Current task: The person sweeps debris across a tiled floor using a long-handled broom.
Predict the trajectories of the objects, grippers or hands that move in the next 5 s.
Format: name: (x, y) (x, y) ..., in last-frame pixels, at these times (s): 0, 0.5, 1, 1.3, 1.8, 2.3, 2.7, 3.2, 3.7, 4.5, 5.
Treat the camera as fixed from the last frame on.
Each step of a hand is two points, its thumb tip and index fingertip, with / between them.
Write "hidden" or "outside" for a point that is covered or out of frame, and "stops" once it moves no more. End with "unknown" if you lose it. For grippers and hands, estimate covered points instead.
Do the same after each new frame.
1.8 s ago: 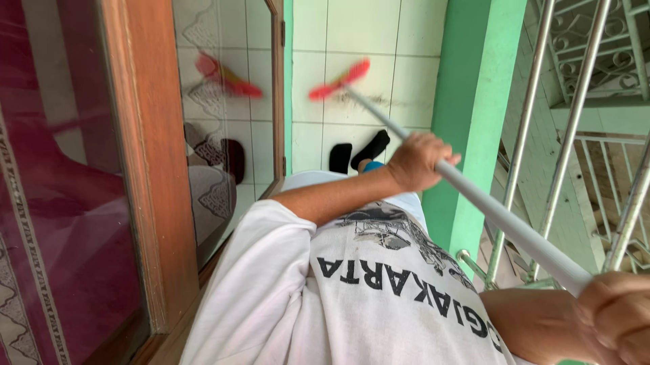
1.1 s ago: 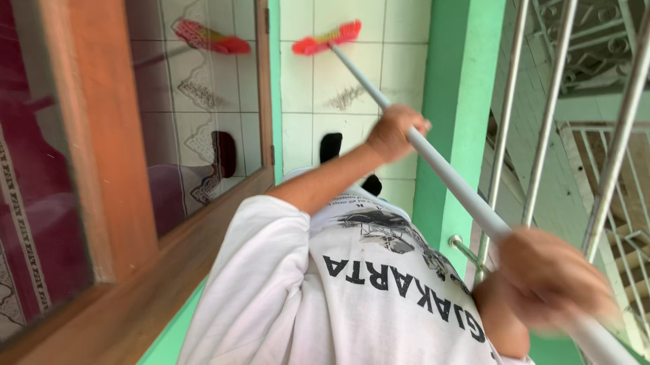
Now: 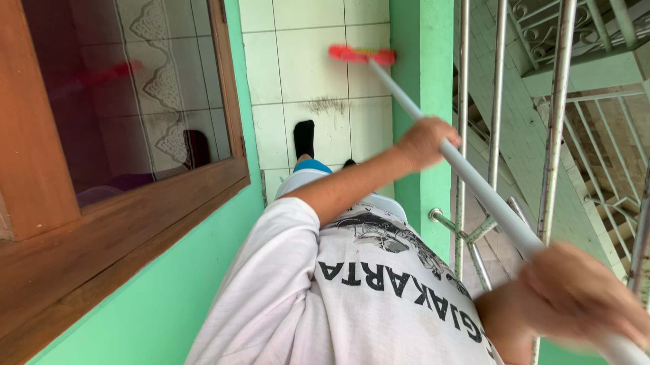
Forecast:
red broom with long grey handle: (452, 155) (450, 171) (434, 195) (378, 172) (351, 179) (368, 157) (360, 195) (378, 238) (377, 251) (385, 279) (409, 260)
small pile of dirt and debris: (325, 105) (325, 105) (315, 139) (324, 126) (324, 126) (324, 126) (324, 126) (324, 126) (324, 126) (324, 126) (306, 223)
left hand: (453, 144)/(451, 146) (449, 164)/(447, 167) (435, 179)/(428, 183) (391, 149)/(384, 155) (366, 152)/(361, 157) (378, 136)/(377, 140) (373, 166)/(371, 172) (387, 197)/(384, 206) (388, 212)/(384, 219) (388, 248)/(390, 245) (414, 223)/(408, 224)
right hand: (612, 322)/(574, 302) outside/(614, 331) outside/(627, 336) (503, 318)/(487, 297) (447, 322)/(435, 305) (546, 265)/(534, 258) (557, 307)/(534, 284) outside/(529, 350) outside outside outside

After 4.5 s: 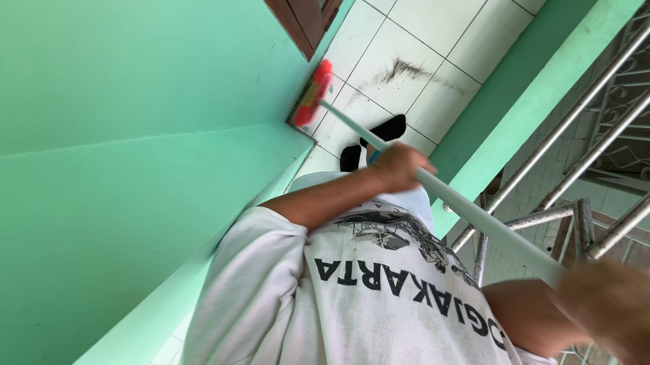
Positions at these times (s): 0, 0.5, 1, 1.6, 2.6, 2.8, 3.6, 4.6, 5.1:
red broom with long grey handle: (431, 181) (475, 175) (473, 205) (481, 220) (471, 263) (475, 271) (461, 224) (405, 285) (376, 298)
small pile of dirt and debris: (403, 69) (402, 72) (370, 115) stops
left hand: (427, 177)/(430, 176) (475, 166)/(469, 163) (483, 203)/(470, 205) (481, 209)/(476, 212) (472, 249)/(462, 248) (480, 254)/(466, 253) (470, 197)/(462, 196) (421, 263)/(411, 260) (396, 264)/(385, 264)
right hand: (632, 349)/(599, 330) (583, 359)/(555, 340) outside outside outside outside (469, 364)/(458, 345) outside outside

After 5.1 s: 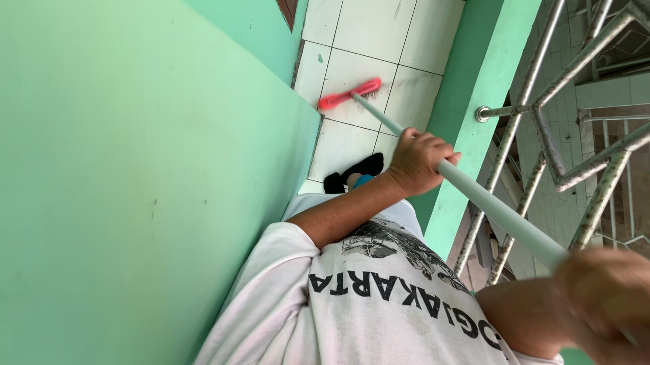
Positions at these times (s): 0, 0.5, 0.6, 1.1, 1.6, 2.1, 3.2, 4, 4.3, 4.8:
red broom with long grey handle: (451, 173) (443, 197) (455, 208) (461, 235) (477, 215) (481, 214) (435, 269) (413, 277) (438, 311) (430, 339)
small pile of dirt and debris: (366, 96) (365, 118) (365, 133) (368, 155) (365, 224) (365, 224) (365, 224) (365, 224) (365, 224) (376, 234)
left hand: (455, 153)/(443, 159) (450, 180)/(441, 186) (462, 189)/(448, 195) (463, 213)/(453, 218) (475, 192)/(473, 186) (481, 186)/(476, 184) (435, 230)/(431, 229) (419, 244)/(414, 241) (445, 287)/(434, 281) (430, 319)/(428, 314)
right hand: (614, 318)/(595, 321) (581, 356)/(563, 350) outside outside outside/(556, 359) (547, 361)/(542, 351) outside outside outside outside

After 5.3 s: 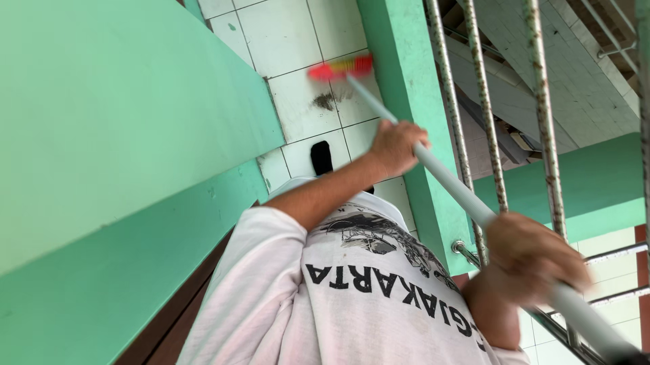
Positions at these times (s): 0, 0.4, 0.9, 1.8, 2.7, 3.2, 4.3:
red broom with long grey handle: (429, 160) (435, 165) (446, 189) (413, 230) (448, 276) (429, 295) (436, 335)
small pile of dirt and debris: (324, 101) (324, 101) (324, 101) (324, 101) (324, 101) (330, 191) hidden
left hand: (427, 143)/(420, 146) (429, 145)/(424, 147) (437, 163)/(435, 166) (411, 205)/(409, 203) (451, 257)/(440, 255) (436, 269)/(423, 268) (439, 296)/(428, 297)
right hand: (547, 267)/(526, 263) (549, 292)/(536, 278) (640, 350)/(595, 320) (519, 359)/(520, 359) outside outside outside

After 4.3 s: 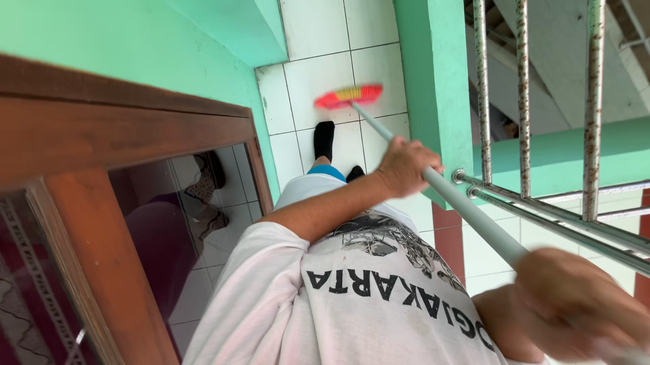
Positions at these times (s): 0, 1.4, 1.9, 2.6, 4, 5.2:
red broom with long grey handle: (437, 181) (414, 215) (429, 250) (440, 231) (424, 226) (431, 256)
small pile of dirt and debris: hidden (338, 139) (343, 141) (345, 150) stops
left hand: (442, 170)/(429, 172) (416, 194)/(417, 196) (431, 228)/(423, 231) (443, 210)/(430, 212) (430, 205)/(420, 208) (430, 216)/(422, 223)
right hand: (595, 323)/(578, 316) outside outside outside outside outside

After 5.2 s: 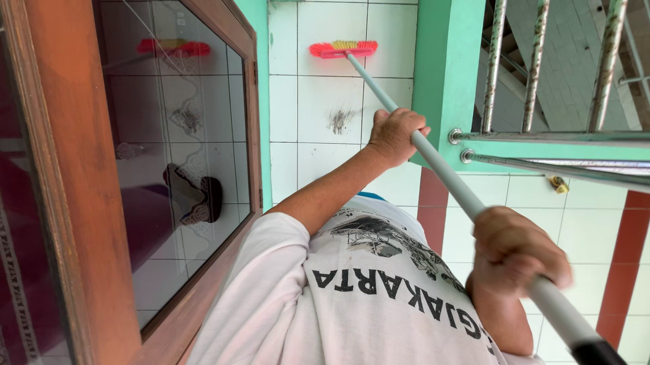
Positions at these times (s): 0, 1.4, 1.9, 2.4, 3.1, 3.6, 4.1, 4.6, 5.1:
red broom with long grey handle: (425, 148) (414, 253) (409, 248) (387, 254) (429, 316) (417, 315) (413, 315) (400, 326) (391, 345)
left hand: (426, 131)/(417, 138) (419, 243)/(410, 242) (414, 213)/(403, 217) (383, 207)/(375, 213) (432, 277)/(419, 282) (423, 271)/(416, 273) (417, 268)/(407, 272) (408, 282)/(398, 283) (401, 301)/(392, 301)
right hand: (530, 266)/(511, 254) outside outside outside outside outside outside outside outside

